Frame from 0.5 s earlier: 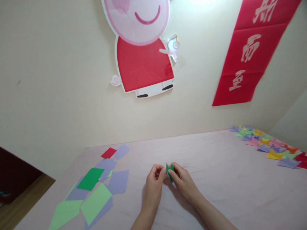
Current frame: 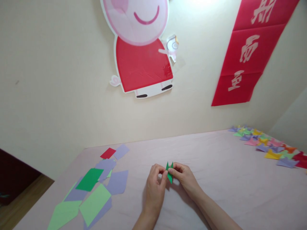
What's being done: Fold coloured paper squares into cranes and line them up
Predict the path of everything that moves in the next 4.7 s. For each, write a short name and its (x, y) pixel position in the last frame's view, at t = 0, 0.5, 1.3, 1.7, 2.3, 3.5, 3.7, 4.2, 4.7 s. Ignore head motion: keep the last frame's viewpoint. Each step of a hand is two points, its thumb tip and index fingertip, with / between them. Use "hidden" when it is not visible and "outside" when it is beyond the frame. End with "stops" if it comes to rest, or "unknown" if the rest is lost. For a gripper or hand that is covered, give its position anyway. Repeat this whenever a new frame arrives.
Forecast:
green paper crane: (170, 172) (168, 167) (171, 169) (171, 169) (168, 169) (172, 166) (168, 161) (171, 164) (171, 169)
left hand: (166, 170)/(166, 176) (170, 171)/(170, 179) (168, 172)/(168, 178) (169, 171)/(170, 176) (168, 171)/(170, 175) (170, 172)/(174, 178) (162, 170)/(165, 164) (167, 173)/(168, 165) (166, 171)/(166, 169)
right hand: (167, 168)/(171, 175) (168, 168)/(171, 172) (169, 169)/(171, 170) (170, 168)/(171, 170) (171, 165)/(171, 171) (175, 161)/(176, 166) (175, 161)/(175, 164) (170, 166)/(172, 169) (170, 167)/(171, 169)

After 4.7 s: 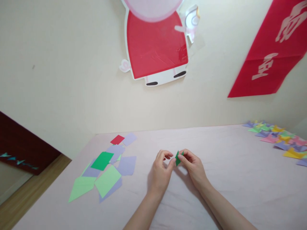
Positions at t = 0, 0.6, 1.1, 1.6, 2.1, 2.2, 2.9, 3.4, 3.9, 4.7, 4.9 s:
green paper crane: (178, 158) (178, 159) (180, 159) (180, 161) (180, 159) (180, 159) (181, 159) (177, 159) (174, 160) (172, 159) (172, 159)
left hand: (174, 159)/(174, 158) (174, 158)/(175, 159) (173, 157)/(173, 161) (173, 159)/(174, 163) (174, 160)/(173, 162) (175, 160)/(173, 162) (174, 160)/(175, 164) (176, 158)/(175, 162) (172, 155)/(171, 162) (169, 154)/(169, 159) (169, 154)/(169, 160)
right hand: (177, 155)/(179, 157) (176, 157)/(176, 159) (176, 159)/(175, 160) (175, 160)/(173, 161) (176, 159)/(174, 161) (176, 159)/(174, 161) (176, 157)/(176, 160) (178, 154)/(176, 153) (177, 157)/(177, 158) (176, 160)/(174, 159) (177, 159)/(174, 158)

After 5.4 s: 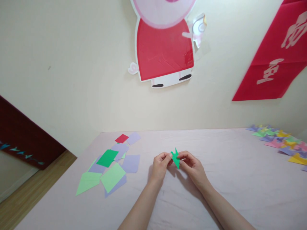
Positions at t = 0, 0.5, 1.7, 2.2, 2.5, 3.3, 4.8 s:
left hand: (172, 154)/(173, 161) (180, 159)/(176, 162) (178, 157)/(175, 159) (177, 159)/(172, 158) (178, 161)/(175, 156) (183, 166)/(181, 167) (182, 163)/(181, 166)
right hand: (178, 160)/(178, 159) (180, 157)/(182, 157) (179, 158)/(180, 160) (179, 157)/(182, 152) (178, 158)/(178, 162) (181, 156)/(180, 163) (183, 156)/(183, 157)

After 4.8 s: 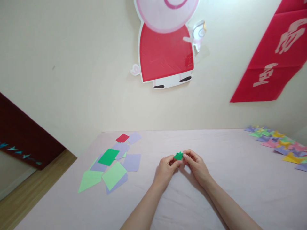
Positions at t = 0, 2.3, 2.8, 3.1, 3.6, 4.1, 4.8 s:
green paper crane: (178, 156) outside stops
left hand: (182, 162)/(181, 165) (184, 164)/(185, 164) (183, 164)/(185, 164) (183, 164)/(185, 164) (160, 164)/(165, 160) (94, 167)/(91, 164) (95, 163)/(91, 162)
right hand: (183, 155)/(183, 156) outside outside outside (186, 176)/(182, 172) (188, 171)/(185, 170) (188, 169)/(185, 169)

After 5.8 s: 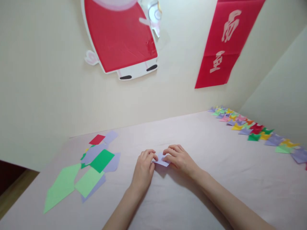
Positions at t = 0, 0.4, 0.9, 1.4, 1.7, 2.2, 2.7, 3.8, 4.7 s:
lavender paper square: (162, 160) (164, 166) (162, 162) stops
left hand: (151, 164)/(158, 162) (151, 184)/(161, 168) (153, 189)/(161, 171) (165, 183)/(165, 169) (169, 182)/(165, 167) (171, 182)/(165, 167) (172, 182)/(166, 167) (171, 181)/(167, 168) (159, 185)/(154, 179)
right hand: (169, 159)/(164, 162) (172, 168)/(168, 171) (164, 158)/(163, 153) (163, 158)/(163, 159) (162, 158)/(163, 160) (162, 157)/(163, 160) (162, 157)/(162, 160) (176, 158)/(172, 151) (173, 161)/(166, 156)

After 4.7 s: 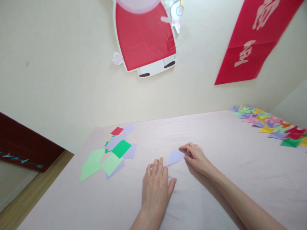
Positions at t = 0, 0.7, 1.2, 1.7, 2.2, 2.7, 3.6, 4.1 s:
left hand: (172, 176)/(167, 170) (176, 177)/(174, 152) (187, 180)/(178, 159) (181, 179)/(175, 160) (180, 175)/(178, 160) (181, 173)/(178, 158) (183, 175)/(179, 161) (180, 173)/(174, 160)
right hand: (186, 156)/(179, 151) (187, 160)/(181, 163) (189, 152)/(181, 155) (186, 162)/(184, 166) (183, 154)/(181, 156) (183, 154)/(181, 156) (183, 154)/(179, 156) (179, 159)/(179, 156)

